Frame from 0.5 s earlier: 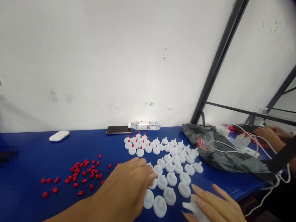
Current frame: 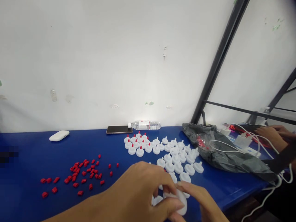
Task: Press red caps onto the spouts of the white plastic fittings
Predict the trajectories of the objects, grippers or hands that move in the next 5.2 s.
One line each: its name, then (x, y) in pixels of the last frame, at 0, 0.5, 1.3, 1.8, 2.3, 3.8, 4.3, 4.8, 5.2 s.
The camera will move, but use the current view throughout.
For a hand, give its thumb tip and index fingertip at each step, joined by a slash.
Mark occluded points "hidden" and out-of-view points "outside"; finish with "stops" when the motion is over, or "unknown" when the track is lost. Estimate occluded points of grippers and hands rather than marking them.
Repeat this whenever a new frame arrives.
white plastic spout fitting: (179, 202) (128, 163) (125, 165) stops
white plastic spout fitting: hidden hidden hidden (157, 132) (155, 125) (114, 157) stops
left hand: (174, 192)/(173, 195) (126, 160)/(129, 161) (142, 144)/(138, 144) (157, 122)/(147, 136) (149, 115)/(141, 127) (126, 146)/(122, 144) (139, 140)/(137, 139) unknown

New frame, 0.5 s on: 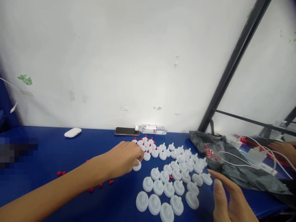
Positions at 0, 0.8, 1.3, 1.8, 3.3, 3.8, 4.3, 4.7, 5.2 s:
white plastic spout fitting: hidden hidden (175, 137) (172, 131) (122, 158) stops
white plastic spout fitting: hidden hidden hidden hidden hidden hidden hidden (161, 142) (173, 137)
left hand: (135, 161)/(138, 164) (151, 148)/(148, 147) (173, 128)/(163, 140) (162, 120)/(155, 131) (135, 148)/(131, 146) (148, 143)/(145, 142) unknown

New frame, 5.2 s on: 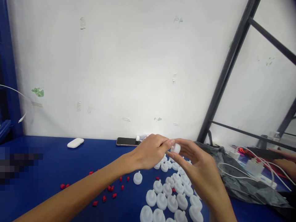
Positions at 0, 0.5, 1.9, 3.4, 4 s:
white plastic spout fitting: (176, 149) (224, 147) (123, 162) hidden (123, 163)
left hand: (176, 140)/(161, 152) (141, 115)/(131, 125) (132, 155)/(127, 154) (183, 138)/(171, 151) (153, 130)/(146, 137)
right hand: (170, 152)/(172, 142) (212, 145)/(220, 137) (166, 158)/(163, 151) (182, 146)/(182, 142) (182, 149)/(186, 142)

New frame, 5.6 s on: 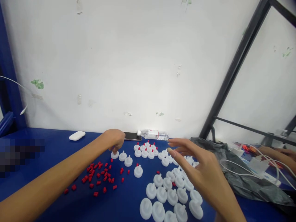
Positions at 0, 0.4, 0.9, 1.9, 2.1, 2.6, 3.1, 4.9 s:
white plastic spout fitting: hidden hidden (173, 144) (174, 148) (213, 143) (173, 152) (162, 152) hidden
right hand: (171, 150)/(169, 143) (172, 150)/(169, 146) (169, 151)/(171, 135) (178, 151)/(177, 138) (200, 142)/(205, 133) (170, 157)/(170, 149) (158, 156)/(161, 144) (165, 150)/(162, 148)

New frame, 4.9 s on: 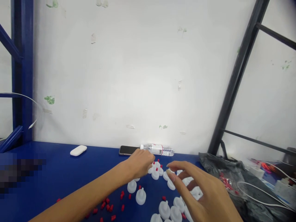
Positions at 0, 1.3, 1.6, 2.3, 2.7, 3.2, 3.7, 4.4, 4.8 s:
white plastic spout fitting: hidden hidden (193, 159) (163, 180) (160, 183) (133, 220) stops
white plastic spout fitting: hidden hidden hidden hidden hidden hidden hidden (191, 164) (203, 159)
left hand: (151, 167)/(150, 166) (166, 141)/(154, 149) (131, 146)/(122, 154) (160, 187)/(159, 185) (155, 188)/(155, 191) (145, 211)/(136, 205) (165, 175)/(162, 168) (189, 152)/(173, 169) (132, 159)/(122, 162)

